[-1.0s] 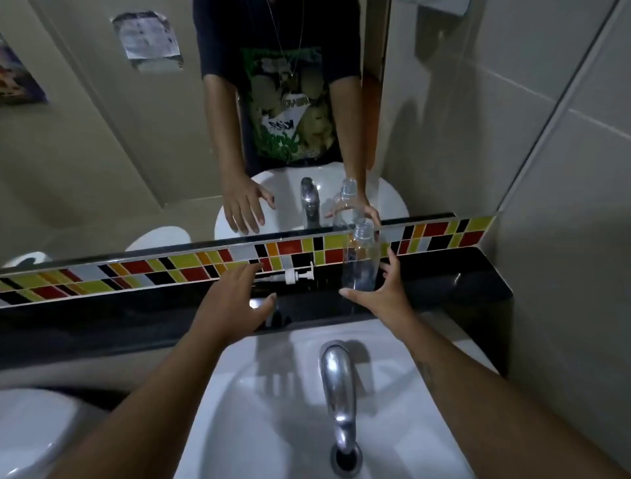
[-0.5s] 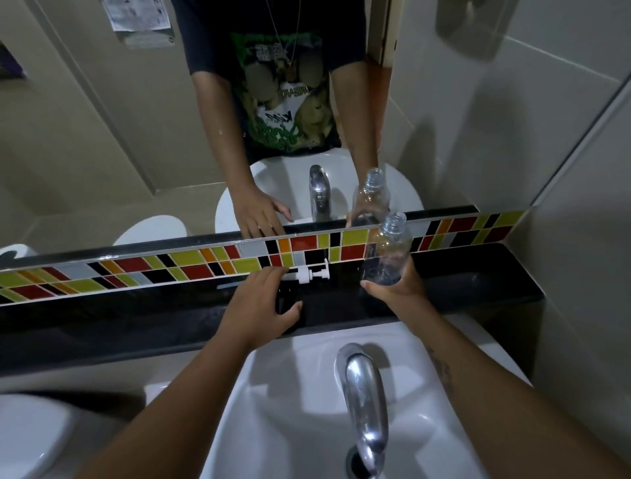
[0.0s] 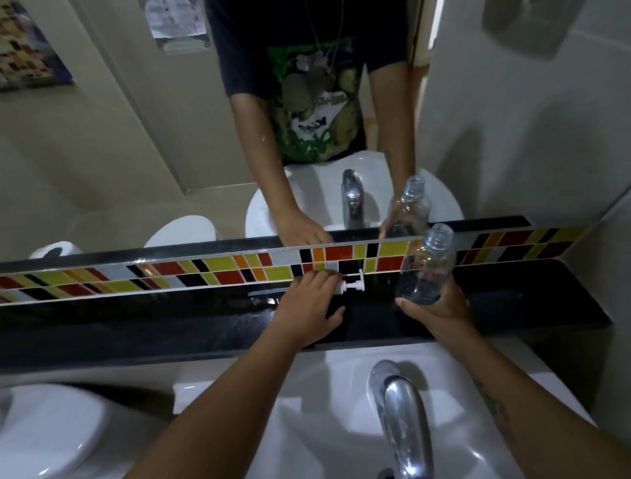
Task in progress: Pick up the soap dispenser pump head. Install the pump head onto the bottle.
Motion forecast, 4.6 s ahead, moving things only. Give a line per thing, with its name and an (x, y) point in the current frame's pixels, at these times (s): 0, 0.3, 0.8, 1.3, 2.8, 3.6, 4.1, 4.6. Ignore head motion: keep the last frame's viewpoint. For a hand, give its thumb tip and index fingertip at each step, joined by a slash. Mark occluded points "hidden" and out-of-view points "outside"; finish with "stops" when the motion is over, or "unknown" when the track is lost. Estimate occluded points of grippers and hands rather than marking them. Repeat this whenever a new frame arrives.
white pump head with dip tube: (342, 284) (342, 288) (332, 217) (372, 104) (438, 227) (435, 226) stops
clear plastic bottle: (426, 268) (422, 268) (416, 271) (417, 270) (415, 272) stops
left hand: (344, 306)/(340, 271) (335, 297)/(341, 271) (337, 230)/(333, 209) (384, 122)/(376, 104) (439, 244)/(441, 225) (466, 237)/(430, 228) (435, 245)/(425, 221) (442, 247)/(423, 218)

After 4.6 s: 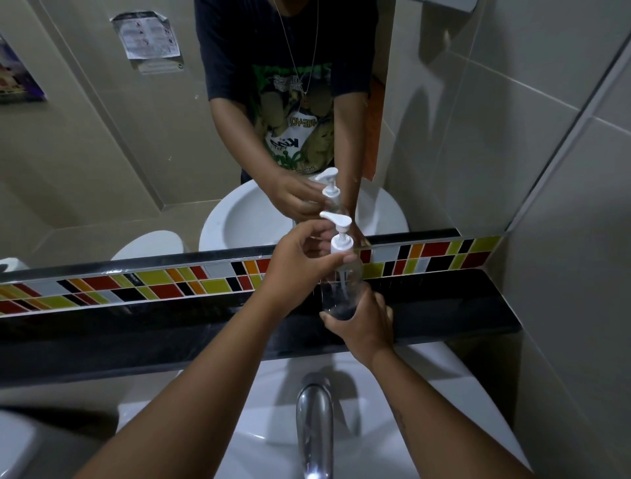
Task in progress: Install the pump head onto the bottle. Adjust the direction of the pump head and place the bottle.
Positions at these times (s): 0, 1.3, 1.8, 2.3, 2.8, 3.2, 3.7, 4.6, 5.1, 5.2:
white pump head with dip tube: (342, 239) (343, 242) (342, 244) (342, 245) (343, 243) (342, 243) (341, 245) (324, 247) (297, 247) (298, 248)
clear plastic bottle: (341, 284) (343, 286) (343, 287) (342, 288) (349, 286) (344, 286) (341, 288) (322, 291) (303, 291) (303, 291)
left hand: (350, 258)/(338, 230) (357, 257)/(339, 240) (361, 257)/(337, 236) (353, 269)/(347, 241) (360, 248)/(337, 243) (352, 252)/(340, 243) (350, 263)/(338, 237) (335, 307)/(317, 266) (315, 305)/(298, 267) (315, 305)/(298, 268)
right hand: (321, 314)/(352, 288) (320, 314)/(354, 285) (320, 314)/(352, 289) (319, 315)/(350, 291) (321, 316)/(353, 285) (319, 313)/(352, 287) (317, 315)/(350, 286) (345, 324)/(367, 269) (291, 243)/(274, 218) (291, 237)/(275, 222)

